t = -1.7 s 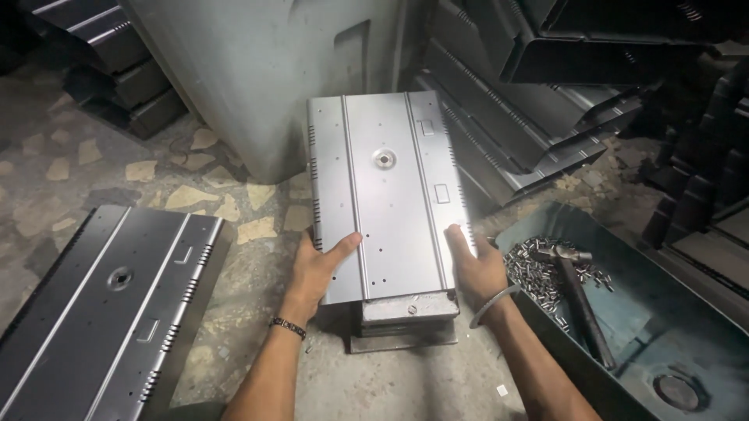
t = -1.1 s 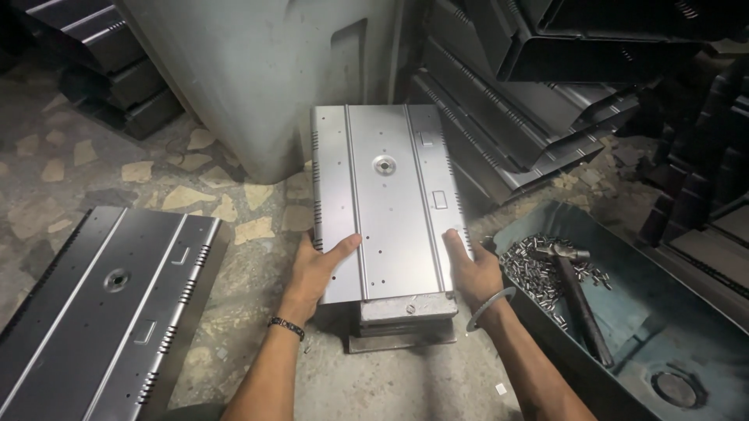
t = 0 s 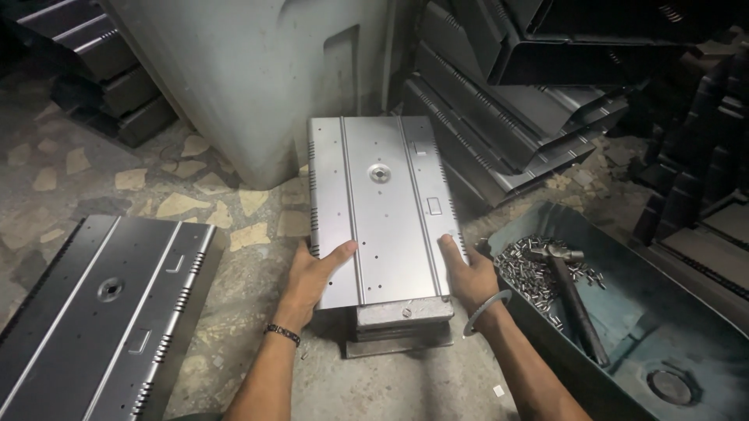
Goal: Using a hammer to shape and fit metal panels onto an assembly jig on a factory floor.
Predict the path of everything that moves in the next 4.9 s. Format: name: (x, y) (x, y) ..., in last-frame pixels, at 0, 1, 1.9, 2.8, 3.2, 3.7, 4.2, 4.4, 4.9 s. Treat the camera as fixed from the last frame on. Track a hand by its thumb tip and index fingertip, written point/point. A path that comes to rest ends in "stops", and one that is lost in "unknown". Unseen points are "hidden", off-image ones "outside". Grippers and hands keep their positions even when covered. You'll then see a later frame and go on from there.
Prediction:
left hand: (355, 245)/(333, 232) (344, 234)/(324, 242) (355, 246)/(348, 258) (338, 239)/(342, 252) (338, 239)/(343, 252) (337, 239)/(346, 250) (338, 240)/(347, 253) (339, 240)/(349, 252) (324, 223)/(326, 234)
right hand: (445, 238)/(448, 248) (444, 238)/(449, 249) (452, 247)/(458, 253) (441, 245)/(450, 240) (372, 304)/(372, 302) (381, 304)/(384, 299) (384, 305)/(386, 299) (375, 306)/(375, 299) (475, 221)/(478, 232)

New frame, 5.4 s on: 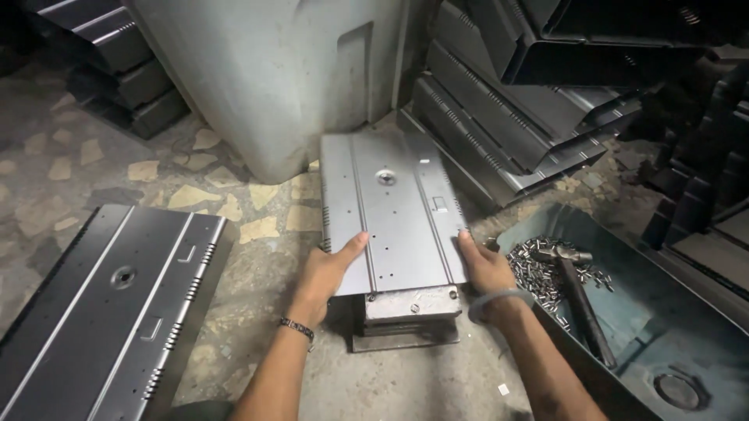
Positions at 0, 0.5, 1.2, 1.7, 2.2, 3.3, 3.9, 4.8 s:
dark-handled hammer: (579, 298) (579, 298) (579, 298) (579, 298) (579, 298) (571, 253) (429, 314) (400, 282)
left hand: (365, 237)/(347, 254) (370, 252)/(357, 243) (370, 253)/(348, 244) (370, 253)/(351, 244) (371, 255)/(349, 246) stops
right hand: (461, 232)/(462, 251) (459, 247)/(458, 255) (459, 250)/(466, 260) (459, 251)/(464, 261) (460, 251)/(466, 261) (569, 256)/(572, 272) (432, 348)/(448, 297) (453, 331)/(460, 258)

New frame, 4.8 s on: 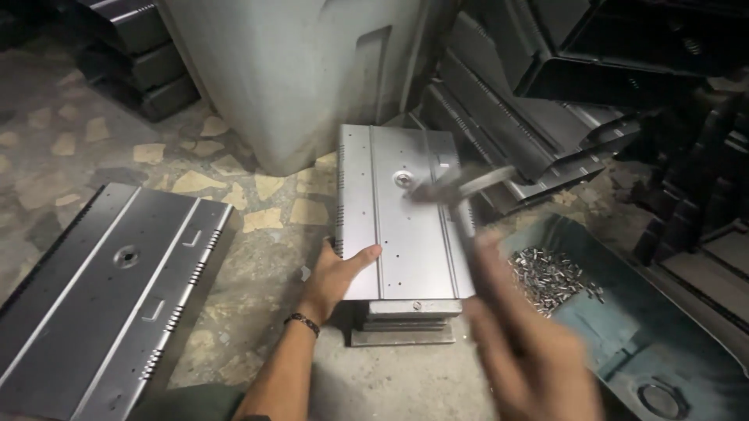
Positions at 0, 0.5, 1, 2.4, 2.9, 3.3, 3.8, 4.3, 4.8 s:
silver vented metal panel: (404, 212) (404, 212) (404, 206) (410, 216) (437, 176) (438, 169) (433, 171) (424, 186) (411, 213)
dark-handled hammer: (474, 246) (463, 248) (458, 269) (572, 289) (577, 305) stops
small metal rivet: hidden hidden hidden hidden hidden (452, 266) (391, 244) (395, 254) hidden
left hand: (379, 250)/(350, 237) (379, 248)/(344, 239) (379, 246)/(350, 236) (353, 233)/(356, 242) (339, 176)/(351, 180) (350, 177)/(354, 180) (344, 180)/(354, 182) (345, 193)/(352, 189) (357, 238)/(355, 238)
right hand: (467, 319)/(480, 250) (470, 322)/(486, 258) (468, 331)/(479, 276) (515, 270)/(524, 278) (542, 291)/(542, 281) (458, 273)/(455, 265) (397, 256)/(394, 244) (500, 252)/(498, 243) (486, 226)/(495, 238)

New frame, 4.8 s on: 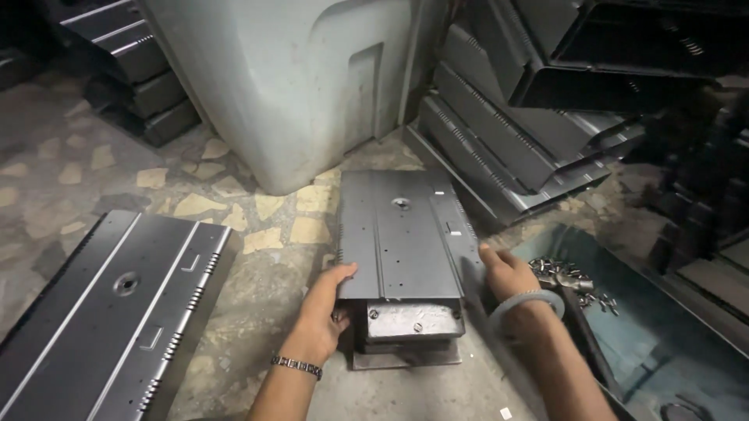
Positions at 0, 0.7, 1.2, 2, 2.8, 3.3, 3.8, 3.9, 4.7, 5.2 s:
dark-handled hammer: (580, 331) (580, 331) (580, 331) (580, 331) (580, 331) (580, 331) (580, 331) (579, 314) (432, 314) (476, 271)
left hand: (352, 263)/(350, 262) (360, 249)/(357, 260) (367, 252)/(358, 260) (367, 251)/(363, 261) (367, 252)/(362, 257) (358, 244)/(343, 278) (367, 252)/(347, 278) (370, 254)/(351, 275) (369, 253)/(350, 271) (371, 253)/(357, 271)
right hand: (484, 244)/(494, 255) (457, 254)/(459, 261) (453, 265)/(471, 269) (453, 266)/(476, 273) (453, 268)/(480, 276) (457, 267)/(479, 274) (545, 278)/(559, 268) (548, 281)/(563, 278) (430, 322)/(445, 342) (464, 305)/(471, 312)

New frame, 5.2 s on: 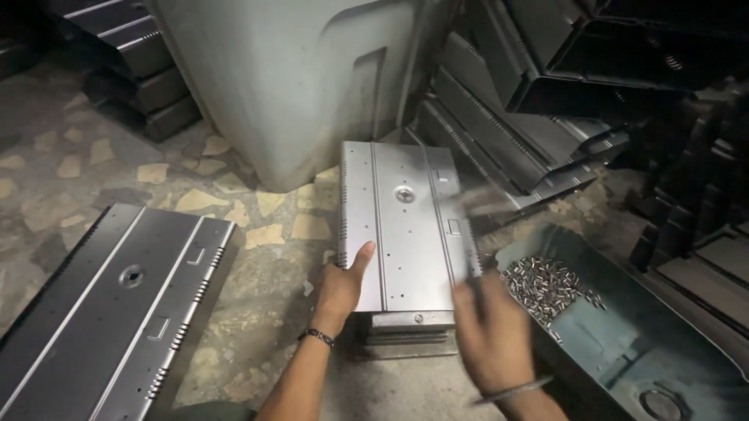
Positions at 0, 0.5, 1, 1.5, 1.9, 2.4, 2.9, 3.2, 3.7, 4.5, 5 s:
silver vented metal panel: (405, 226) (403, 222) (401, 225) (404, 235) (410, 227) (431, 192) (426, 192) (423, 195) (408, 226) stops
dark-handled hammer: (477, 257) (514, 251) (538, 247) (553, 291) (556, 292) (556, 306) stops
left hand: (373, 246)/(358, 264) (370, 243)/(342, 265) (367, 245)/(350, 257) (368, 248)/(347, 268) (353, 242)/(354, 257) (341, 203)/(345, 198) (336, 205)/(343, 198) (338, 206)/(344, 202) (354, 238)/(354, 255) (371, 253)/(363, 256) (374, 257)/(365, 256)
right hand: (463, 294)/(469, 301) (604, 260)/(579, 252) (530, 262)/(543, 276) (520, 283)/(527, 282) (525, 292)/(528, 302) (488, 296)/(486, 288) (386, 261)/(392, 253) (405, 251)/(409, 246) (492, 229)/(495, 249) (467, 255)/(463, 261) (466, 259)/(469, 270)

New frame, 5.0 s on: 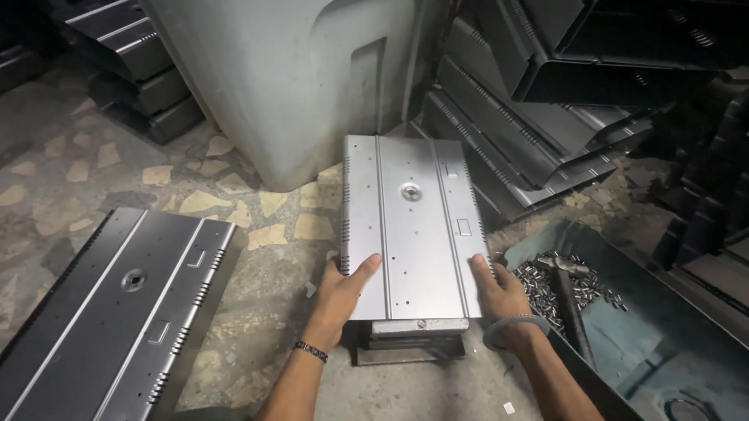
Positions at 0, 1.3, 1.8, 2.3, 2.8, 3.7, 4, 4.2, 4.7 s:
dark-handled hammer: (570, 309) (570, 309) (570, 309) (570, 309) (573, 299) (432, 280) (454, 239) (435, 276) (440, 268)
left hand: (379, 257)/(371, 256) (377, 257)/(370, 258) (376, 256)/(367, 258) (377, 257)/(367, 258) (371, 252)/(349, 261) (371, 255)/(355, 255) (373, 254)/(366, 264) (372, 254)/(357, 254) (370, 255)/(356, 255)
right hand: (477, 258)/(480, 269) (475, 259)/(476, 272) (475, 258)/(480, 272) (475, 255)/(491, 266) (570, 303)/(586, 300) (430, 310)/(453, 315) (439, 284)/(462, 294) (438, 303)/(457, 304) (449, 294)/(463, 294)

